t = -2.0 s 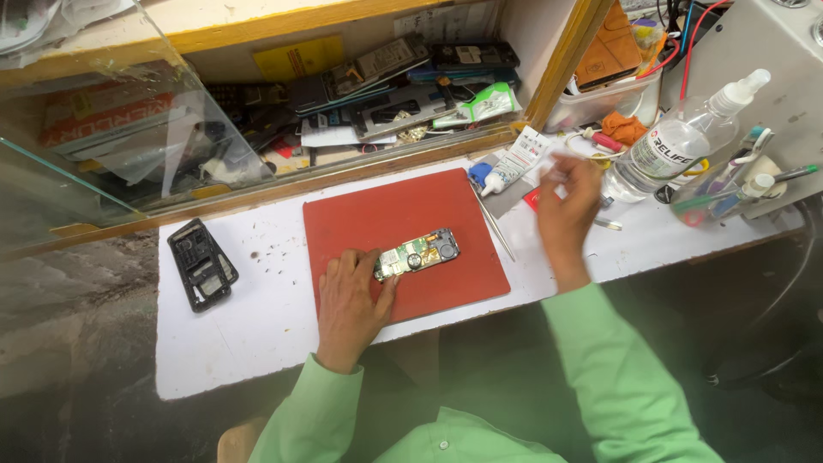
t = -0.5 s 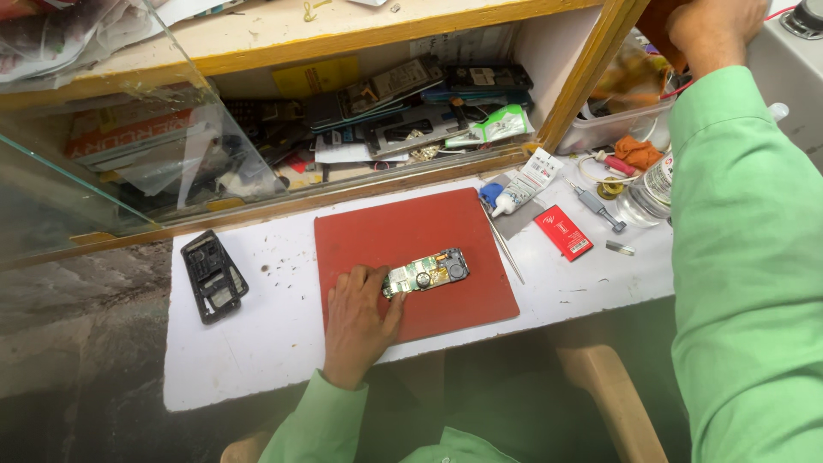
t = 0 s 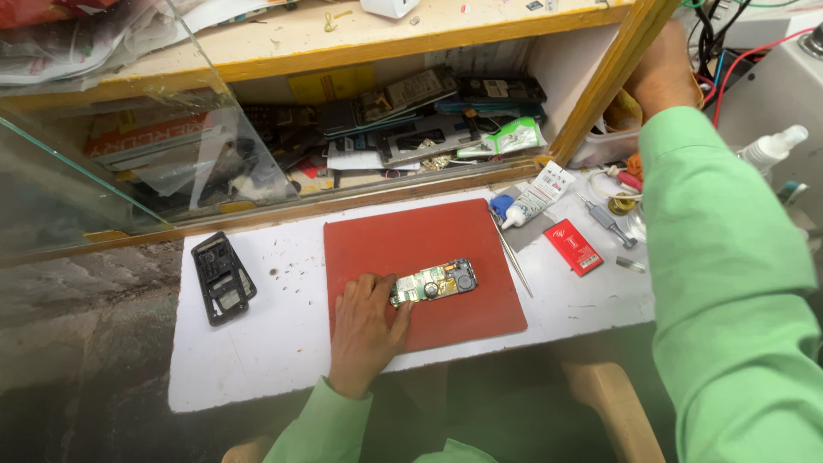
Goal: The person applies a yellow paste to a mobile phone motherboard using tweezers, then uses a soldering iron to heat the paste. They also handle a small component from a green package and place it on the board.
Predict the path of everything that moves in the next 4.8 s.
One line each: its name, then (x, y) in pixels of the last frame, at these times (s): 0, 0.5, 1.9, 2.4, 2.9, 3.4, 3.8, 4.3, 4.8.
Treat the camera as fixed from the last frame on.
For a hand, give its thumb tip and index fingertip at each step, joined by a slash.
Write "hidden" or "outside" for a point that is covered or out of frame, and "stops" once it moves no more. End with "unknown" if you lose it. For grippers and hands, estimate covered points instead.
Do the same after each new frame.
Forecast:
small round jar of yellow paste: hidden hidden (680, 131) (389, 312) (409, 318) (434, 327) (455, 318) (458, 330) (460, 332)
round jar lid with red label: hidden hidden (685, 125) (398, 308) (426, 317) (448, 326) (470, 317) (471, 330) (475, 332)
orange plastic box: (665, 65) (655, 89) stops
left hand: (410, 304)/(395, 278) (407, 305)/(394, 280) (418, 311)/(408, 270) (379, 322)/(380, 274) (272, 284)/(320, 295) (277, 207)/(316, 235) (224, 235)/(275, 248) (285, 233)/(277, 226) (328, 223)/(307, 211)
right hand: (622, 22)/(623, 13) (627, 19)/(596, 6) (684, 139)/(696, 117) (406, 313)/(403, 284) (403, 341)/(406, 287) (430, 363)/(430, 296) (452, 351)/(448, 281) (456, 367)/(449, 293) (458, 368)/(452, 296)

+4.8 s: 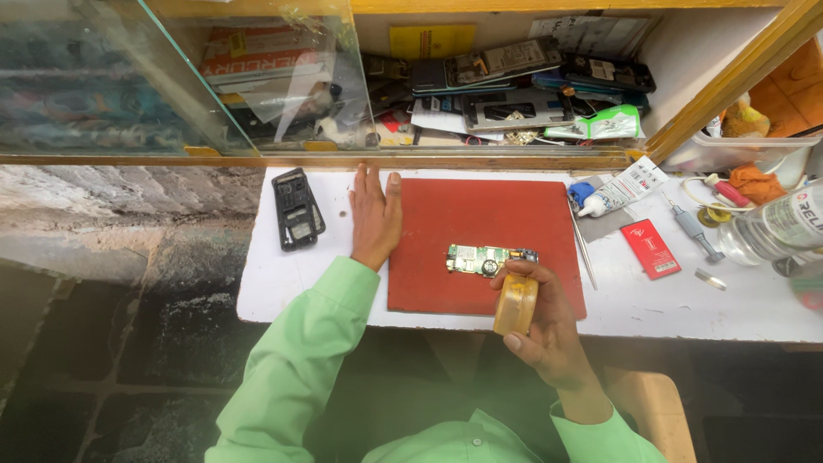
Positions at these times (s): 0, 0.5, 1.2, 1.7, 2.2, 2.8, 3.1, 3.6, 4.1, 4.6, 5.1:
small round jar of yellow paste: (513, 305) (515, 303) (514, 307) (524, 307) (521, 305) (525, 309) (517, 310) (520, 309) (483, 294) (451, 310) (397, 276)
round jar lid with red label: (529, 307) (532, 305) (530, 308) (541, 310) (539, 307) (543, 312) (534, 312) (540, 312) (497, 294) (468, 307) (705, 279)
left hand: (397, 178)/(376, 164) (402, 215)/(364, 178) (403, 228)/(343, 199) (402, 222)/(342, 198) (409, 222)/(354, 188) (400, 233)/(355, 201) (403, 240)/(361, 204) (405, 232)/(366, 196) (474, 334)/(447, 256) (431, 296)/(447, 284) (357, 256)/(406, 243)
right hand: (505, 337)/(511, 269) (508, 335)/(514, 267) (507, 338)/(515, 269) (517, 338)/(524, 267) (513, 339)/(521, 267) (517, 340)/(524, 270) (510, 341)/(517, 272) (513, 341)/(521, 271) (489, 309)/(492, 250) (461, 320)/(463, 274) (679, 282)/(728, 251)

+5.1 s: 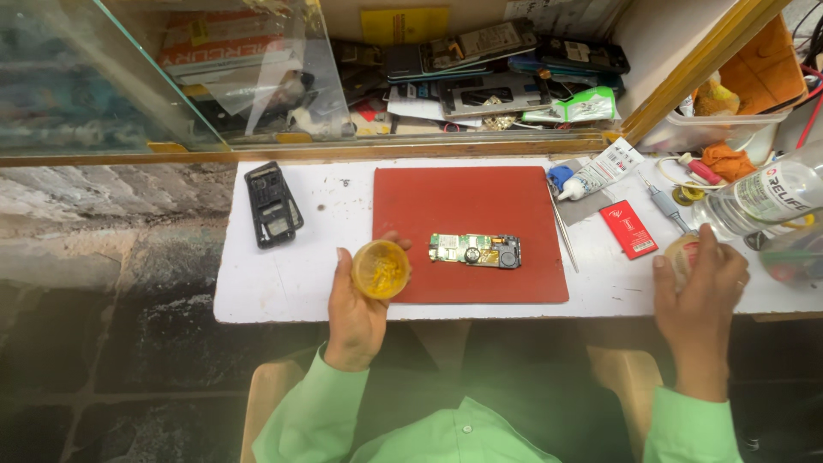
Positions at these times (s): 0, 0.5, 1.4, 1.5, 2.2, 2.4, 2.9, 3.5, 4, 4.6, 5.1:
small round jar of yellow paste: (381, 269) (392, 268) (402, 266) (406, 266) (434, 268) (438, 270) (438, 273) (364, 263) (425, 276) (439, 283) (404, 270)
metal tweezers: (563, 229) (563, 229) (610, 246) (571, 238) (523, 289) (508, 290) (491, 295) (524, 267) (506, 306) (500, 310) (514, 275)
left hand: (338, 251)/(388, 235) (349, 251)/(397, 235) (362, 245)/(414, 235) (366, 245)/(418, 235) (394, 245)/(440, 234) (398, 247)/(445, 236) (398, 249)/(446, 240) (326, 247)/(368, 237) (384, 250)/(429, 245) (407, 254)/(448, 251) (366, 249)/(401, 242)
right hand: (658, 261)/(704, 229) (570, 255)/(583, 243) (570, 262)/(583, 250) (555, 265)/(568, 252) (491, 289)/(491, 277) (468, 281)/(466, 270) (453, 284)/(452, 274) (502, 270)/(502, 258) (469, 297)/(470, 284) (456, 294)/(460, 286) (493, 278)/(498, 263)

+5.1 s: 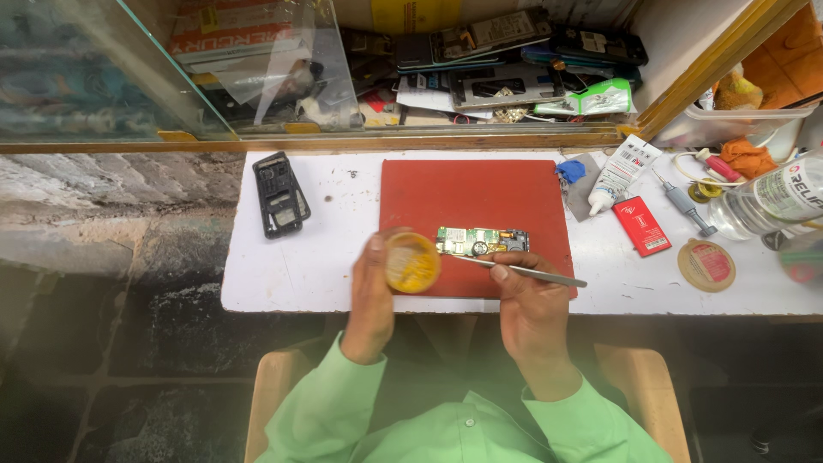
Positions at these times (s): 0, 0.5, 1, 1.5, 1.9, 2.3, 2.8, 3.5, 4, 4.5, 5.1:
small round jar of yellow paste: (410, 262) (338, 250) stops
metal tweezers: (521, 270) (534, 278) (541, 295) (510, 310) (497, 312) (494, 313) (494, 315) (493, 315) (547, 300) (585, 248) (571, 235)
left hand: (372, 240)/(408, 235) (314, 232)/(319, 237) (440, 269)/(435, 229) (444, 277)/(447, 244) (446, 269)/(444, 260) (447, 270)/(444, 262) (446, 270)/(443, 262) (446, 270)/(443, 263) (445, 271)/(442, 263) (441, 270)/(439, 261) (439, 267)/(436, 260)
right hand: (500, 273)/(505, 257) (510, 279)/(517, 264) (516, 295)/(520, 277) (487, 293)/(489, 287) (479, 294)/(478, 285) (478, 291)/(475, 284) (477, 292)/(474, 286) (476, 295)/(472, 287) (526, 288)/(521, 283) (575, 269)/(589, 256) (616, 243)/(626, 238)

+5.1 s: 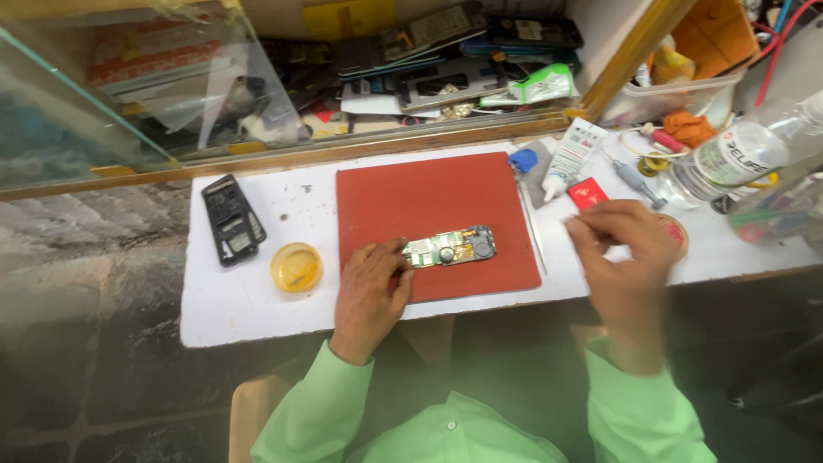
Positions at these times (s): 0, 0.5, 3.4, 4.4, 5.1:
black corded soldering iron: hidden hidden (744, 349) (539, 267) (422, 234)
right hand: (575, 228)/(584, 221) outside (770, 362)/(781, 320) (554, 271)/(540, 259) (393, 236)/(388, 218)

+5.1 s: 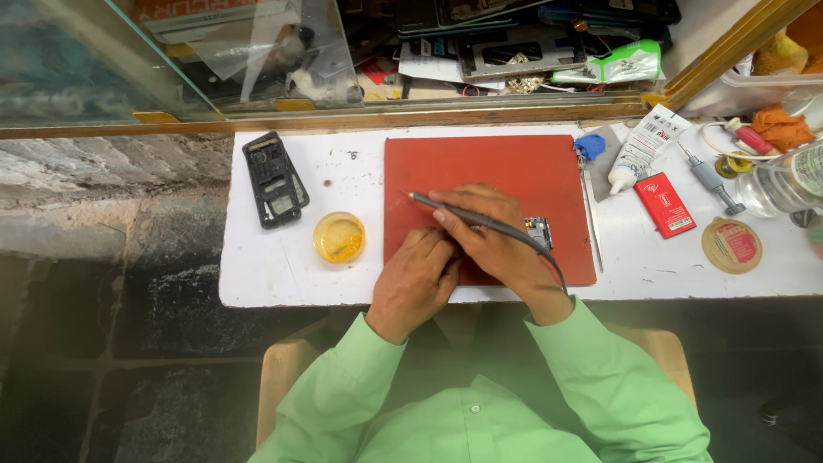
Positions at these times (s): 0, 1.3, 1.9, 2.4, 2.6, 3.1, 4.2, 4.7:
black corded soldering iron: (469, 216) (399, 237) (497, 197) (541, 194) (522, 165) (558, 164) (545, 285) (542, 284)
left hand: (457, 261)/(457, 251) (451, 266)/(446, 227) (458, 264)/(453, 253) stops
right hand: (439, 214)/(435, 195) (361, 250)/(357, 238) (471, 199)/(465, 184) (526, 191)/(519, 189) (512, 157)/(507, 167) (562, 151)/(550, 153) (530, 280)/(535, 275) (526, 276)/(527, 274)

